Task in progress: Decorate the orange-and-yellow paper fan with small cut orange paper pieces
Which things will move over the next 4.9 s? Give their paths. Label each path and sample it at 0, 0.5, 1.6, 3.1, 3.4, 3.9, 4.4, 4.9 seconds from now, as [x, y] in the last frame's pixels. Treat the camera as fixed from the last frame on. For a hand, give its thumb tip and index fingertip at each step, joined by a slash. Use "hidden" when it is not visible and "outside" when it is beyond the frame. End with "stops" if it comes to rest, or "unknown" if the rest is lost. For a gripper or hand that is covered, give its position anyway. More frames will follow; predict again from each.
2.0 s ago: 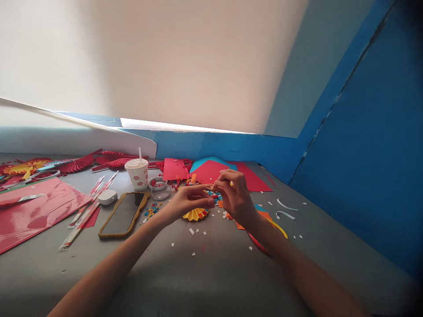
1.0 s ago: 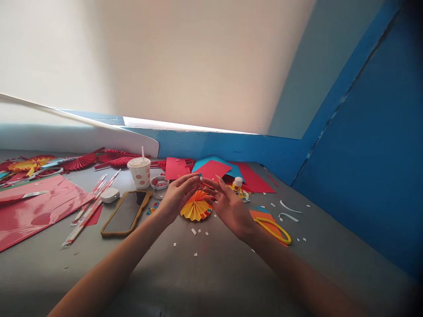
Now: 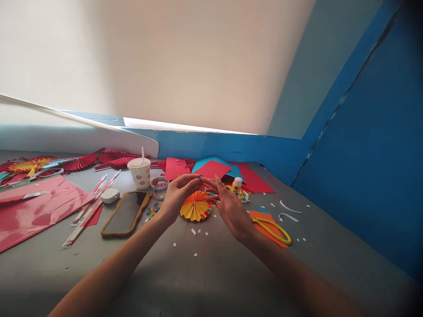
tiny blue paper piece: [201, 178] [207, 183] [206, 184] [204, 184] [205, 186] [205, 188] [204, 189] hidden
left hand: [201, 180]/[202, 177] [207, 184]/[202, 173] [208, 186]/[200, 178] [204, 182]/[196, 181] [205, 186]/[199, 181] [203, 189]/[204, 186] [201, 188]/[201, 185] [199, 212]/[201, 206]
right hand: [220, 180]/[204, 178] [215, 183]/[209, 180] [219, 189]/[206, 185] [216, 199]/[219, 206] [219, 193]/[212, 194] [214, 191]/[207, 192] [216, 190]/[208, 190] [212, 200]/[206, 201]

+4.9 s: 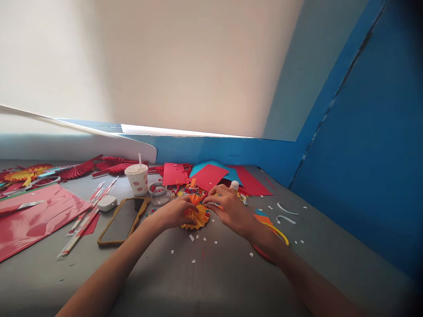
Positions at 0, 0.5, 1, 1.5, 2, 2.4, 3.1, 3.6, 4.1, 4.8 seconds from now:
orange-and-yellow paper fan: [197, 215] [196, 220] [198, 220] [197, 222] stops
left hand: [197, 217]/[199, 211] [204, 215]/[203, 210] [207, 218]/[206, 214] [208, 220]/[208, 217] [209, 220]/[208, 217] [209, 220]/[208, 217] [209, 219]/[208, 216] [209, 219]/[208, 216] [208, 219]/[208, 213] [206, 223]/[208, 219]
right hand: [209, 204]/[203, 206] [208, 211]/[207, 207] [211, 219]/[209, 215] [211, 221]/[209, 219] [211, 221]/[210, 219] [211, 220]/[210, 218] [212, 217]/[211, 215] [210, 221]/[208, 216] [212, 224]/[212, 219] [210, 233]/[206, 221]

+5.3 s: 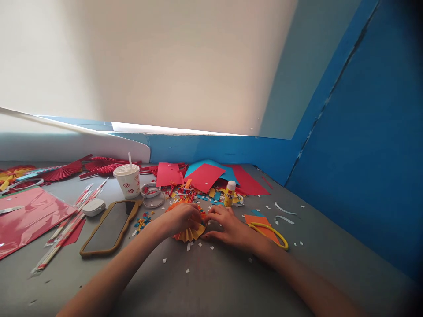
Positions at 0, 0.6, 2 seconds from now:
orange-and-yellow paper fan: [190, 229] [190, 226] [185, 221]
left hand: [204, 226]/[205, 221] [202, 222]/[201, 219] [177, 204]/[178, 198]
right hand: [204, 237]/[205, 227] [210, 221]/[208, 218] [209, 209]/[207, 204]

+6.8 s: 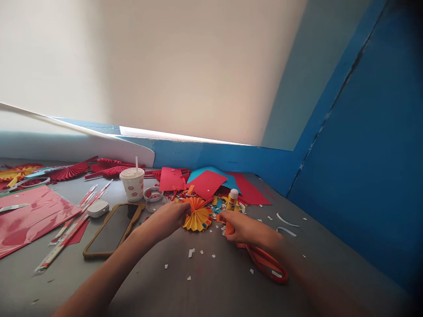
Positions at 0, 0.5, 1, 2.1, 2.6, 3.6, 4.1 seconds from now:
small orange paper square: hidden [240, 240] [238, 233] [242, 237] [214, 223] [208, 211] [208, 218]
left hand: [184, 215]/[189, 219] [186, 229]/[203, 232] [188, 228]/[204, 232] [214, 231]/[218, 224] [212, 222]/[212, 208] [208, 213]/[211, 211] [210, 215]/[210, 226]
right hand: [222, 226]/[222, 224] [234, 239]/[233, 232] [233, 232]/[233, 229] [250, 237]/[248, 240] [225, 223]/[219, 225] [211, 213]/[208, 208] [209, 214]/[209, 218]

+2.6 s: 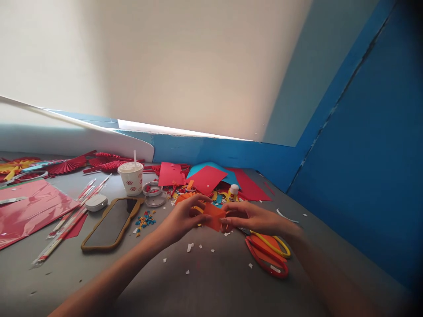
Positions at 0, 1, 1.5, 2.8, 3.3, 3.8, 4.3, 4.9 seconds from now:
small orange paper square: [213, 217] [208, 205] [208, 213] [209, 218] [210, 220] [209, 220] [203, 250] [197, 252]
left hand: [211, 216]/[212, 203] [207, 207]/[211, 206] [209, 209]/[210, 220] [212, 213]/[210, 224] [212, 214]/[207, 228] [213, 216]/[210, 229] [208, 235]/[208, 255] [201, 237]/[203, 260]
right hand: [224, 218]/[218, 220] [210, 207]/[207, 203] [209, 208]/[209, 213] [208, 209]/[207, 215] [208, 210]/[210, 219] [208, 211]/[211, 221] [200, 230]/[206, 249] [199, 238]/[208, 256]

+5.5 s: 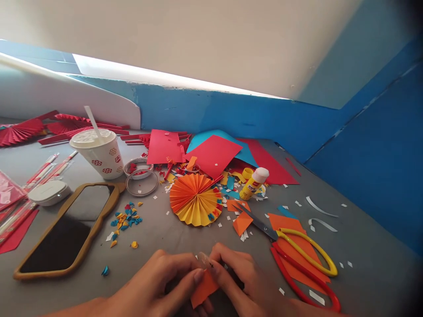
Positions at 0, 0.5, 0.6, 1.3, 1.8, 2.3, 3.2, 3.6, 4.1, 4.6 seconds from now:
small orange paper square: [204, 287] [203, 287] [204, 287] [204, 294] [205, 287] [205, 290] [204, 265] [196, 260] [195, 269] [198, 300]
left hand: [212, 272]/[218, 300] [210, 270]/[214, 300] [210, 272]/[213, 300] [210, 273]/[211, 297] [210, 272]/[209, 293] [209, 280]/[203, 298] [199, 260]/[197, 275] [193, 257]/[191, 273] [199, 272]/[197, 295] [201, 283]/[196, 312]
right hand: [208, 263]/[213, 283] [209, 262]/[216, 285] [208, 259]/[219, 286] [206, 267]/[219, 286] [210, 261]/[218, 286] [222, 280]/[207, 283] [235, 267]/[204, 256] [214, 288]/[197, 262] [213, 286]/[195, 273] [207, 286]/[197, 295]

